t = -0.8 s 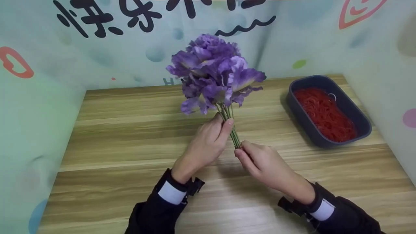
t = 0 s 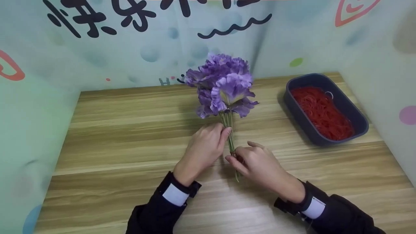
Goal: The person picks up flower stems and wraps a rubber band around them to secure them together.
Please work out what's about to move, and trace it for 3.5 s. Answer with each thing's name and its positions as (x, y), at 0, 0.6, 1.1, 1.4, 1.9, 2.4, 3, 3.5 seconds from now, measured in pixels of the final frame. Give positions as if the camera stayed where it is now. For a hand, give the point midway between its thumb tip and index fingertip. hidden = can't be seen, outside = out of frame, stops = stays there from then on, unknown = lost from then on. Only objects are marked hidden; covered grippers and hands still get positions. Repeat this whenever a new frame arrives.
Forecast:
bunch of purple artificial flowers: (224, 102) (224, 107) (224, 113) (224, 114) (221, 118) stops
left hand: (225, 130) (224, 132) (224, 134) (223, 136) (220, 139) stops
right hand: (232, 155) (231, 157) (231, 161) (231, 162) stops

